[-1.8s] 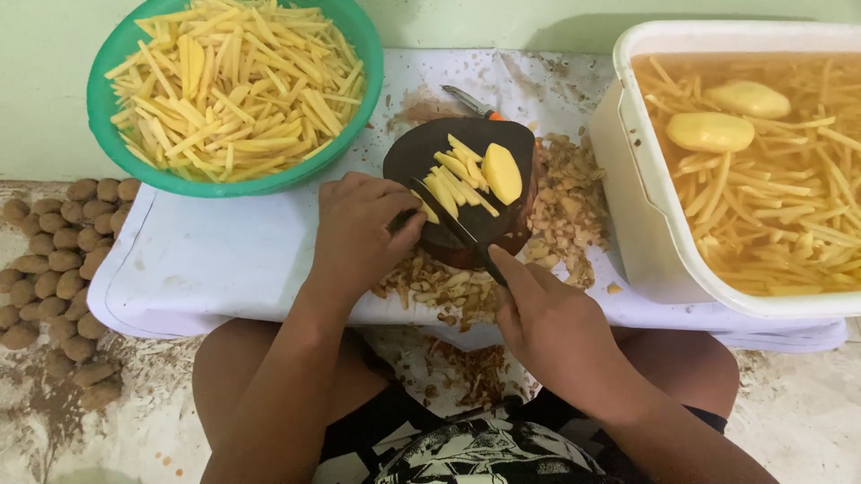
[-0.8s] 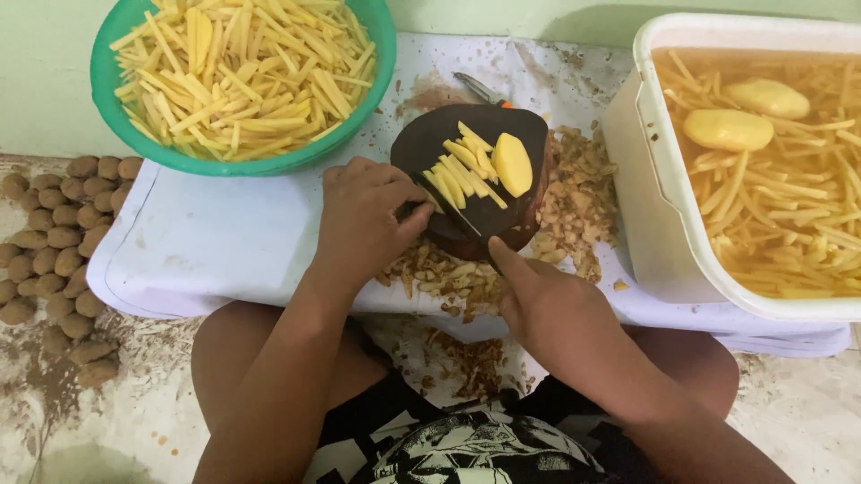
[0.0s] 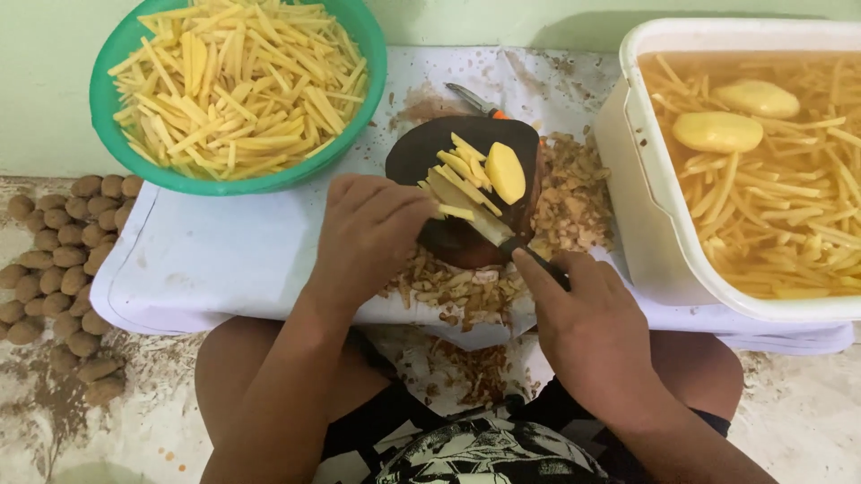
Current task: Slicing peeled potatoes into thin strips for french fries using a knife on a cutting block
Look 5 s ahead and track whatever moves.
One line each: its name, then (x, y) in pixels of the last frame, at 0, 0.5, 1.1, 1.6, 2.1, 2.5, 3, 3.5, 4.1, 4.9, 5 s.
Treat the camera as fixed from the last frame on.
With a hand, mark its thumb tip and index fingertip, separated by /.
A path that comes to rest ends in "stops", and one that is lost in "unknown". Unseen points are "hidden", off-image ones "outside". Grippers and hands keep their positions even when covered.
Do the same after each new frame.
black-handled kitchen knife: (498, 234) (481, 247) (468, 243) (462, 244) (468, 245) (521, 215) (523, 163) (524, 165) (481, 248) (468, 237) (463, 241)
thin potato slice: (453, 211) (421, 220) (417, 213) (414, 216) (406, 213) (422, 221) (422, 221) (422, 221) (422, 221) hidden hidden
thin potato slice: hidden hidden hidden hidden hidden hidden (441, 191) (440, 200) (396, 175) (412, 205) (413, 205)
left hand: (420, 213)/(434, 203) (388, 213)/(405, 202) (419, 226)/(400, 191) (412, 228)/(407, 182) (432, 224)/(412, 181) (432, 206)/(411, 176) (408, 179)/(402, 138) (421, 199)/(437, 174) (384, 181)/(383, 169) (414, 226)/(397, 188) (416, 231)/(396, 179)
right hand: (548, 299)/(520, 251) (522, 304)/(514, 256) (496, 298)/(493, 250) (491, 297)/(480, 252) (509, 305)/(499, 254) (554, 284)/(559, 240) (551, 222)/(547, 202) (551, 223)/(544, 200) (525, 310)/(513, 265) (504, 292)/(496, 242) (496, 291)/(488, 244)

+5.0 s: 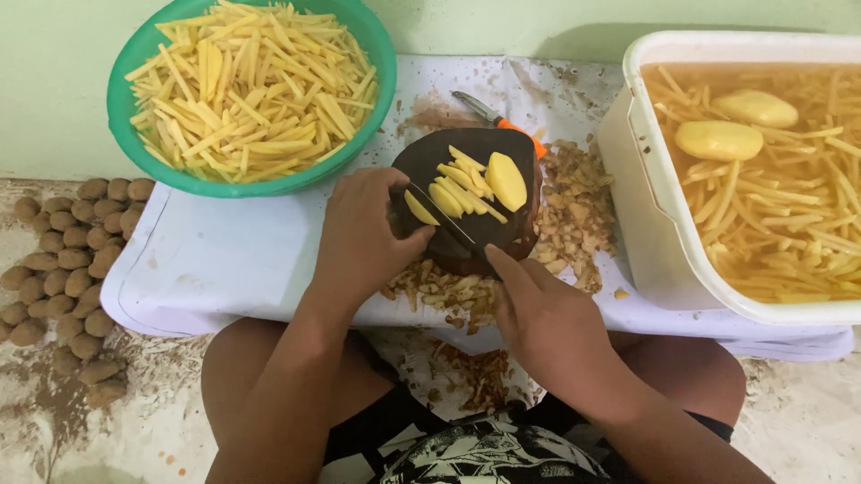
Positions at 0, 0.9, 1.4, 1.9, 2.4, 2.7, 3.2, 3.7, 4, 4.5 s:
black-handled kitchen knife: (471, 243) (467, 245) (485, 252) (506, 251) (513, 253) (549, 228) (545, 235) (541, 239) (545, 242) (488, 246)
thin potato slice: (421, 208) (420, 208) (421, 209) (462, 219) (460, 234) (459, 215) (452, 228) (452, 228) (452, 228) hidden
thin potato slice: hidden hidden hidden hidden hidden hidden hidden hidden (441, 206) (412, 198)
left hand: (424, 234)/(405, 183) (422, 238)/(410, 187) (423, 233)/(415, 213) (442, 233)/(453, 207) (442, 228)/(442, 226) (443, 208)/(447, 198) (432, 227)/(440, 207) (440, 210)/(454, 200) (435, 182)/(435, 180) (396, 203)/(399, 195)
right hand: (503, 293)/(495, 247) (493, 302)/(487, 245) (516, 312)/(514, 263) (557, 314)/(536, 265) (568, 309)/(541, 264) (601, 284)/(590, 248) (591, 296)/(584, 254) (584, 299)/(581, 257) (585, 308)/(583, 262) (524, 299)/(518, 251)

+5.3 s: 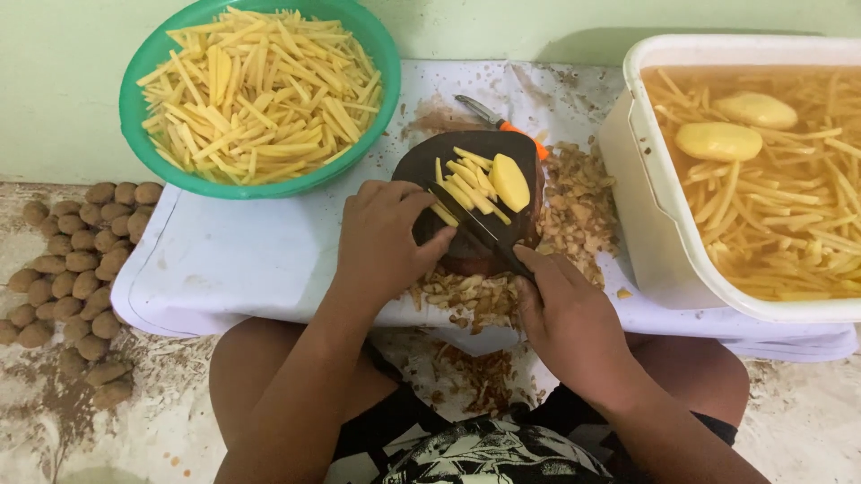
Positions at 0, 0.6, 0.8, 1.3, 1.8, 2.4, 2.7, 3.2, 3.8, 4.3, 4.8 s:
black-handled kitchen knife: (490, 239) (485, 242) (482, 242) (481, 246) (486, 243) (553, 240) (553, 240) (540, 241) (511, 233) stops
left hand: (454, 231)/(432, 200) (452, 232)/(420, 186) (451, 239)/(424, 183) (449, 241)/(427, 183) (447, 238)/(430, 198) (466, 233)/(459, 195) (452, 224)/(447, 202) (449, 219)/(449, 203) (447, 227)/(448, 194) (451, 232)/(452, 198) (449, 234)/(447, 205)
right hand: (522, 278)/(518, 247) (512, 278)/(505, 246) (512, 278)/(503, 245) (512, 282)/(498, 244) (513, 287)/(518, 253) (596, 306)/(598, 266) (591, 302)/(594, 261) (579, 302)/(582, 260) (538, 268)/(534, 244) stops

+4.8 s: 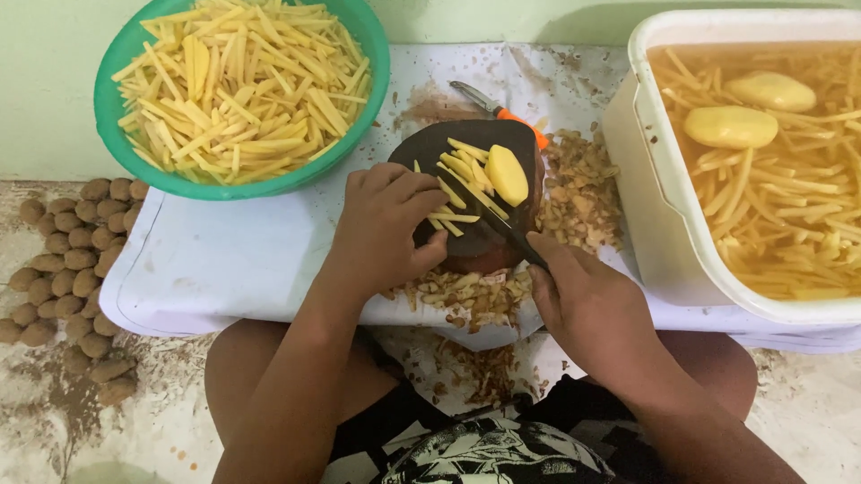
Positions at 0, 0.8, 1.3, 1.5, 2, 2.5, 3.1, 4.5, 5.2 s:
black-handled kitchen knife: (506, 229) (507, 228) (508, 229) (507, 230) (508, 226) (531, 230) (535, 219) (512, 216) (510, 216)
left hand: (446, 231)/(443, 201) (448, 234)/(456, 207) (451, 233)/(453, 177) (446, 236)/(459, 172) (444, 233)/(460, 175) (445, 238)/(456, 183) (443, 237)/(450, 204) (467, 248)/(464, 205) (460, 235)/(454, 154)
right hand: (535, 269)/(534, 240) (533, 262)/(533, 233) (535, 263)/(530, 233) (533, 263)/(524, 234) (536, 263)/(521, 233) (580, 291)/(581, 247) (577, 276)/(580, 237) (541, 252)/(542, 226) (542, 252)/(535, 225)

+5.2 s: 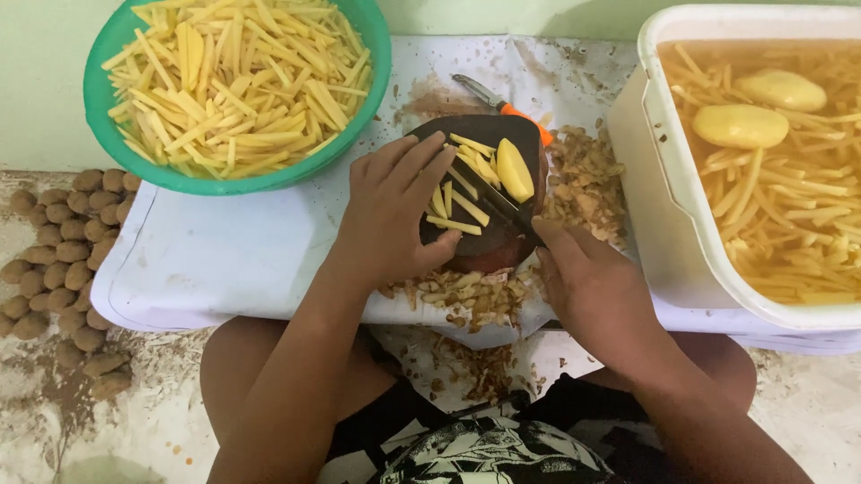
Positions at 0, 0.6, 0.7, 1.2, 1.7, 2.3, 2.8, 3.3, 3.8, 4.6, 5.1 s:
black-handled kitchen knife: (511, 212) (510, 210) (510, 211) (529, 242) (512, 225) (519, 235) (567, 221) (615, 212) (615, 214) (557, 206) (551, 197)
peeled potato half: (514, 169) (514, 169) (514, 169) (514, 169) (514, 169) (514, 169) (514, 169) (514, 176) (522, 123) (538, 133) (538, 133)
bunch of cut potato strips: (464, 186) (464, 186) (464, 186) (464, 186) (464, 186) (464, 186) (464, 186) (464, 186) (464, 186) (486, 195) (473, 194)
left hand: (460, 232)/(456, 148) (465, 233)/(462, 154) (464, 228)/(465, 151) (464, 234)/(461, 175) (447, 224)/(444, 165) (461, 210)/(479, 201) (449, 204)/(479, 166) (483, 165)/(505, 166) (517, 111)/(522, 104) (438, 196)/(461, 142) (442, 213)/(442, 154)
right hand: (544, 249)/(537, 222) (552, 250)/(537, 222) (548, 252)/(540, 225) (566, 314)/(567, 264) (546, 281)/(545, 228) (564, 267)/(527, 243) (600, 276)/(596, 237) (636, 291)/(652, 241) (630, 295)/(643, 240) (592, 255)/(588, 222) (580, 239)/(578, 212)

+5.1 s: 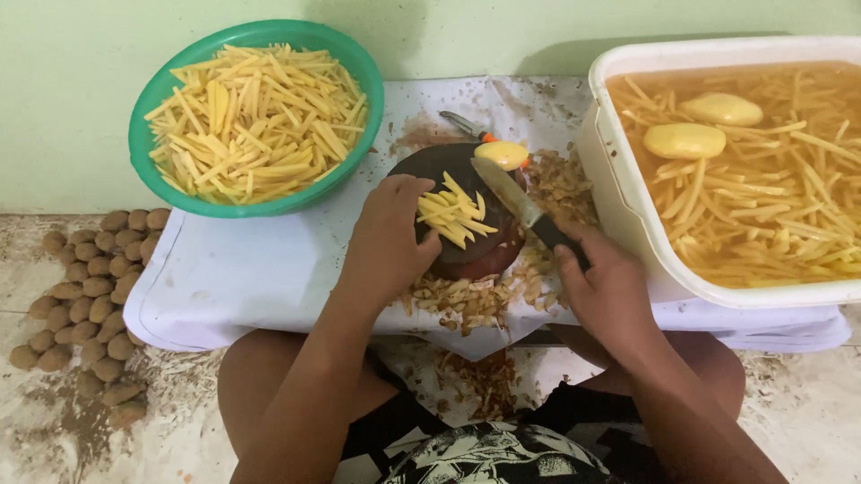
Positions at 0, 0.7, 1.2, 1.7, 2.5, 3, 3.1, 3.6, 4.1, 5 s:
black-handled kitchen knife: (530, 215) (500, 242) (469, 235) (781, 168) (782, 195) (828, 200) (827, 194) (820, 203) (816, 206) (816, 198)
bunch of cut potato strips: (451, 211) (466, 211) (454, 207) (808, 89) hidden hidden hidden hidden hidden hidden
a few thin potato strips: hidden hidden hidden (484, 212) (484, 212) (484, 212) (468, 228) (460, 247) (444, 262) (429, 237)
left hand: (434, 233)/(431, 182) (485, 210)/(446, 167) (441, 174)/(433, 142) (753, 119)/(784, 45) (623, 161)/(706, 150) (423, 192)/(476, 178) (408, 217)/(461, 194) (395, 271)/(445, 235) (387, 270)/(414, 254) (376, 249)/(391, 231)
right hand: (558, 251)/(557, 228) (524, 277)/(523, 248) (485, 262)/(478, 229) (818, 259)/(824, 210) (844, 262)/(859, 223) outside outside/(825, 259) (858, 272)/(816, 276) (852, 276)/(814, 272) (858, 266)/(819, 261)

